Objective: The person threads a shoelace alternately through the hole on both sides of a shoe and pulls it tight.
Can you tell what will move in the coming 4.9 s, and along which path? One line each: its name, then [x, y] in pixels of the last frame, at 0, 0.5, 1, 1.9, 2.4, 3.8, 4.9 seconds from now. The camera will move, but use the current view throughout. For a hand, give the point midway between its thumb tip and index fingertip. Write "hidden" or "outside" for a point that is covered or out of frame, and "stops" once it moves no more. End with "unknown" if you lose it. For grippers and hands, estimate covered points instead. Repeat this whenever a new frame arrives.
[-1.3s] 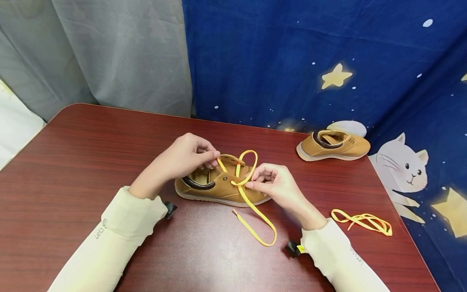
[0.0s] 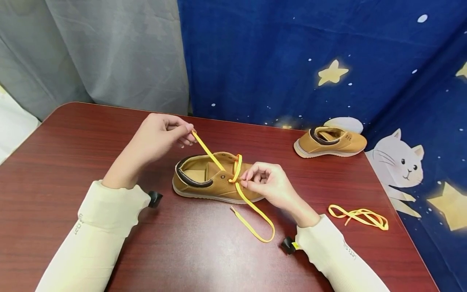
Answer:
left hand: [188, 131] [180, 121] [194, 129] [208, 144] [198, 140] [202, 145] [213, 150]
right hand: [240, 184] [240, 183] [239, 183] [239, 166] [231, 187] [232, 214] [220, 211]

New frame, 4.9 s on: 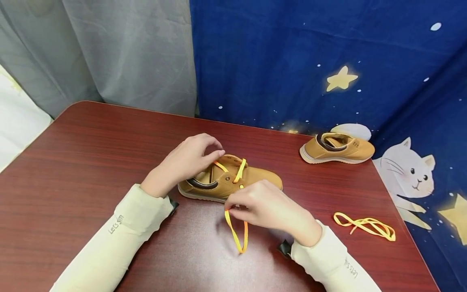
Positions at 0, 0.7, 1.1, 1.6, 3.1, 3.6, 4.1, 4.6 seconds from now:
yellow shoelace: [239, 178] [230, 191] [239, 180] stops
left hand: [219, 152] [228, 161] [226, 163] [227, 162] [230, 162] stops
right hand: [224, 214] [222, 174] [228, 151] [237, 144] [234, 155] stops

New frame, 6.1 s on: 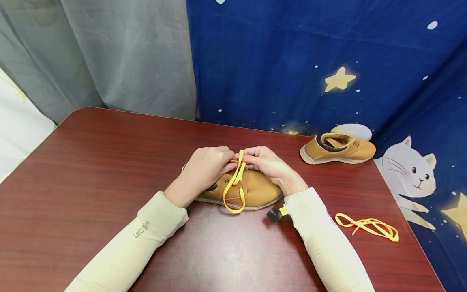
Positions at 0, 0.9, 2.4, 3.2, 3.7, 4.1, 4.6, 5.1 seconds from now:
left hand: [229, 165] [223, 165] [214, 172] [191, 182] [185, 193] [175, 202] [174, 201] [164, 212]
right hand: [233, 158] [233, 160] [239, 172] [238, 170] [239, 169] stops

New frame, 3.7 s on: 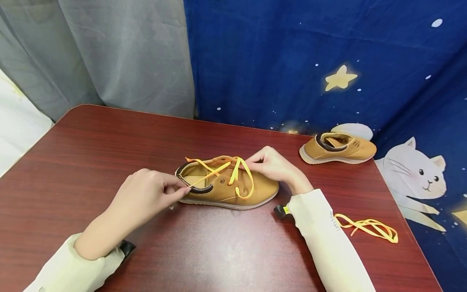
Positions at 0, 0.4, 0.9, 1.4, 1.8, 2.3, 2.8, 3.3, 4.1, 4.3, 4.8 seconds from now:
yellow shoelace: [233, 172] [233, 172] [234, 173] [232, 171] [227, 171] stops
left hand: [182, 193] [171, 202] [170, 201] [161, 212] [152, 221] [146, 228] [150, 230] [179, 204] [196, 184] [192, 180] [184, 187]

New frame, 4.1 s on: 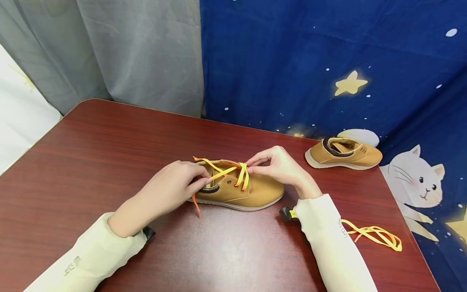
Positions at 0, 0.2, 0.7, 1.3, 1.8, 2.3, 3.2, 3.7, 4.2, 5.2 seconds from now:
yellow shoelace: [232, 170] [231, 169] [230, 170] [230, 170] [231, 170] [232, 171] [222, 163] [228, 161] [229, 162] [230, 167]
left hand: [204, 183] [200, 179] [192, 186] [180, 202] [169, 216] [182, 203] [218, 167] [226, 170] [228, 175] [220, 182]
right hand: [243, 169] [243, 170] [243, 169] [243, 169] [243, 169] [245, 169] [228, 181] [229, 184] [229, 184] [230, 195]

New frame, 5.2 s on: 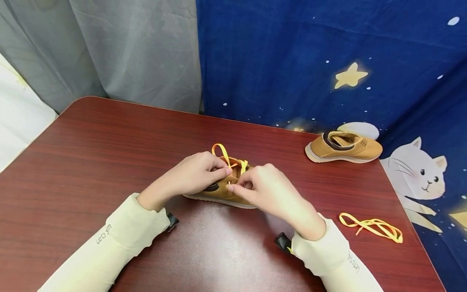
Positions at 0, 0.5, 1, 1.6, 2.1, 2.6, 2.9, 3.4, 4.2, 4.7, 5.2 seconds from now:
yellow shoelace: [229, 163] [228, 167] [228, 170] [227, 184] [227, 184] [228, 183] [228, 183] [227, 182] [223, 182] [227, 182] [227, 181]
left hand: [220, 179] [220, 186] [214, 188] [216, 187] [217, 187] [217, 187] [221, 175] [191, 148] [201, 157] [207, 150] [212, 149]
right hand: [230, 191] [229, 195] [231, 202] [219, 230] [210, 259] [206, 267] [206, 254] [210, 244] [221, 187] [231, 157] [228, 160]

